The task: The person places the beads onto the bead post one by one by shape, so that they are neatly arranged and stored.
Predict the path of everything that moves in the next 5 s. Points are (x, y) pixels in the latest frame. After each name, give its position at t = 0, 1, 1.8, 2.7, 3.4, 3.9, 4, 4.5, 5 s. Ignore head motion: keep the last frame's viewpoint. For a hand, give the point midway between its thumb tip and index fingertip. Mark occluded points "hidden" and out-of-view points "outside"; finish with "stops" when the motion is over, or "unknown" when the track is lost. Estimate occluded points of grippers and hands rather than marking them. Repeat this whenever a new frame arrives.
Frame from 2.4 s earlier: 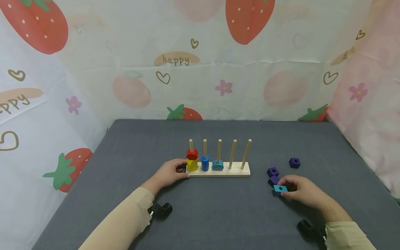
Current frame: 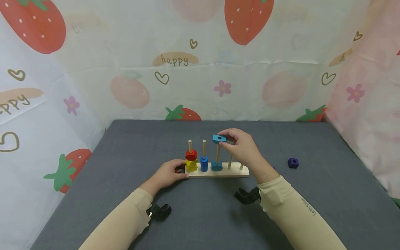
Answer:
light blue rectangular bead: (219, 139) (218, 146) (217, 159) stops
right hand: (215, 139) (217, 144) (216, 155) (224, 151) (257, 158) (265, 171) (265, 172) (263, 182) (264, 179)

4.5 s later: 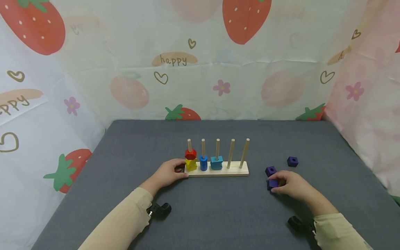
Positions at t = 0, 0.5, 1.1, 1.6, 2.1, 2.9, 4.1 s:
purple square bead: (273, 185) (273, 183) (264, 156) (245, 134) (236, 136) (233, 145) (230, 164)
right hand: (262, 181) (263, 178) (255, 154) (239, 135) (231, 136) (228, 145) (226, 161)

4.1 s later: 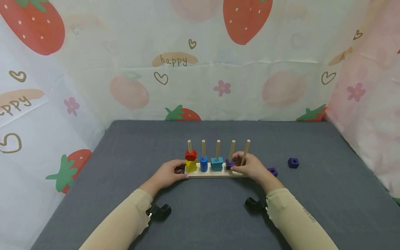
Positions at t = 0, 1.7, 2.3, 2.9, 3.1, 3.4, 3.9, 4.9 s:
purple pentagonal bead: (273, 172) (273, 172) (271, 173) (272, 174) (273, 174) (274, 174) (273, 172) (259, 132)
right hand: (226, 162) (263, 162) (264, 166) (264, 169) (265, 168) (267, 166) (265, 168) (252, 132)

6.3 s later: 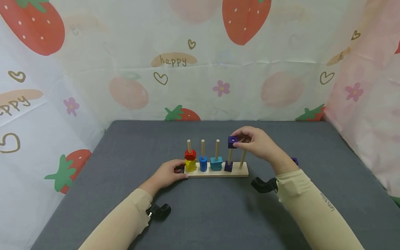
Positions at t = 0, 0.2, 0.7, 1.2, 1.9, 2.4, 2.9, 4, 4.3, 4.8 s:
purple pentagonal bead: (233, 142) (233, 144) (232, 147) (230, 156) (229, 161) stops
right hand: (228, 141) (228, 142) (228, 146) (227, 154) (226, 160) (229, 156) (252, 154) (285, 154) (283, 157) (281, 159)

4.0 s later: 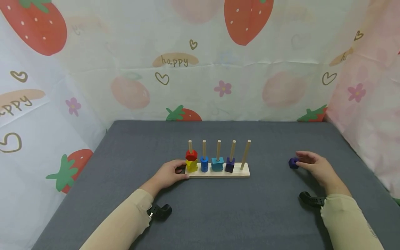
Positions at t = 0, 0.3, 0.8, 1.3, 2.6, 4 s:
purple pentagonal bead: (294, 163) (294, 163) (292, 163) (284, 143) (236, 140) hidden
right hand: (287, 155) (284, 157) (282, 159) (274, 141) (229, 139) unknown

